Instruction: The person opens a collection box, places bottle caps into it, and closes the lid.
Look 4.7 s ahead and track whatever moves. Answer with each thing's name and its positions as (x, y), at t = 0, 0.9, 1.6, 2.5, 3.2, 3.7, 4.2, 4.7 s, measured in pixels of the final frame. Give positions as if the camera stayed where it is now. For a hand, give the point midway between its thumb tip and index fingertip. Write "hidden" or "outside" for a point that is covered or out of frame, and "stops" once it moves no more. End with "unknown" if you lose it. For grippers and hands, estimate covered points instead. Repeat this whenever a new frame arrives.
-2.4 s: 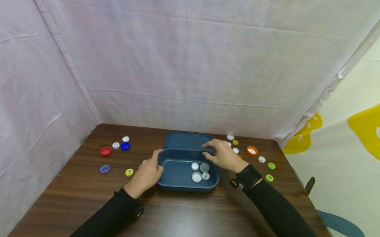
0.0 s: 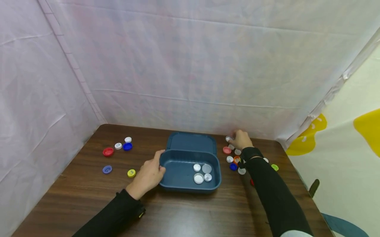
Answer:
clear bottle cap with white liner: (229, 139) (226, 139) (221, 138) (195, 167) (181, 181) stops
right hand: (228, 139) (224, 137) (218, 139) (191, 167) (187, 173) (192, 171) (203, 160) (219, 145)

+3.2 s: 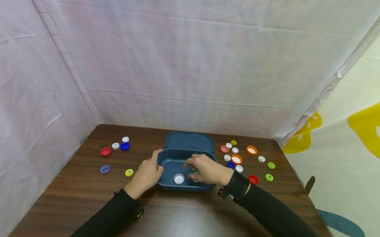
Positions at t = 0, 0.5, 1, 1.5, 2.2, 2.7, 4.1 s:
pink bottle cap: (224, 149) (224, 149) hidden hidden (224, 149) (224, 148) (203, 157)
right hand: (185, 172) (190, 170) (200, 159) (216, 144) (221, 147) (220, 147) (199, 158)

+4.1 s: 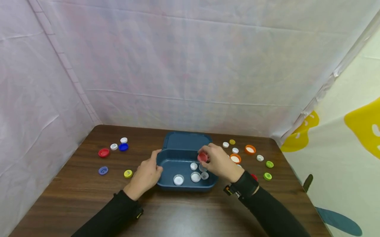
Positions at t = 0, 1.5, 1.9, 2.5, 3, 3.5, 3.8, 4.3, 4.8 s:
pink bottle cap: (202, 157) (188, 182) stops
right hand: (198, 158) (197, 158) (210, 149) (220, 143) (221, 144) (219, 147) (221, 146) stops

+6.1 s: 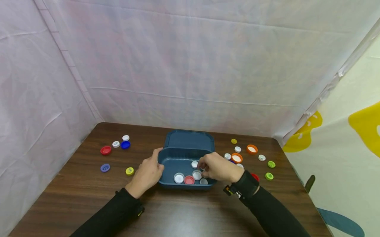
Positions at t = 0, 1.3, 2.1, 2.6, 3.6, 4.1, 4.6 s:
dark yellow bottle cap: (234, 141) (234, 141) (233, 141) (232, 140) (230, 143) (225, 142) (216, 149)
right hand: (198, 172) (207, 149) (222, 140) (226, 140) (226, 142) (219, 143) (211, 150)

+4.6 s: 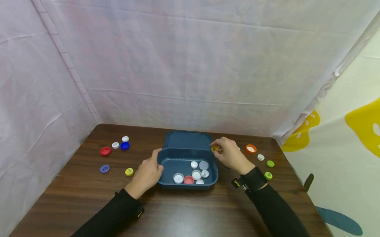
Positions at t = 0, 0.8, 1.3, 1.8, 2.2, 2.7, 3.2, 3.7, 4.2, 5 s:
dark yellow bottle cap: (215, 149) (199, 174) stops
red bottle cap: (252, 178) (252, 178) (252, 178) (252, 178) (252, 178) (252, 178) (252, 178) (253, 176) (251, 176) (237, 167)
right hand: (210, 150) (198, 169) (199, 168) (202, 164) (216, 159) (236, 163) (244, 171) (244, 175) (245, 176) (230, 166)

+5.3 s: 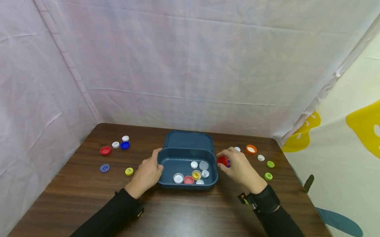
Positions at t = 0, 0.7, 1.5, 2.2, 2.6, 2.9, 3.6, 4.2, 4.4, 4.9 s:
red bottle cap: (223, 161) (197, 175) stops
right hand: (216, 162) (193, 170) (198, 164) (215, 151) (224, 148) (231, 147) (242, 147) stops

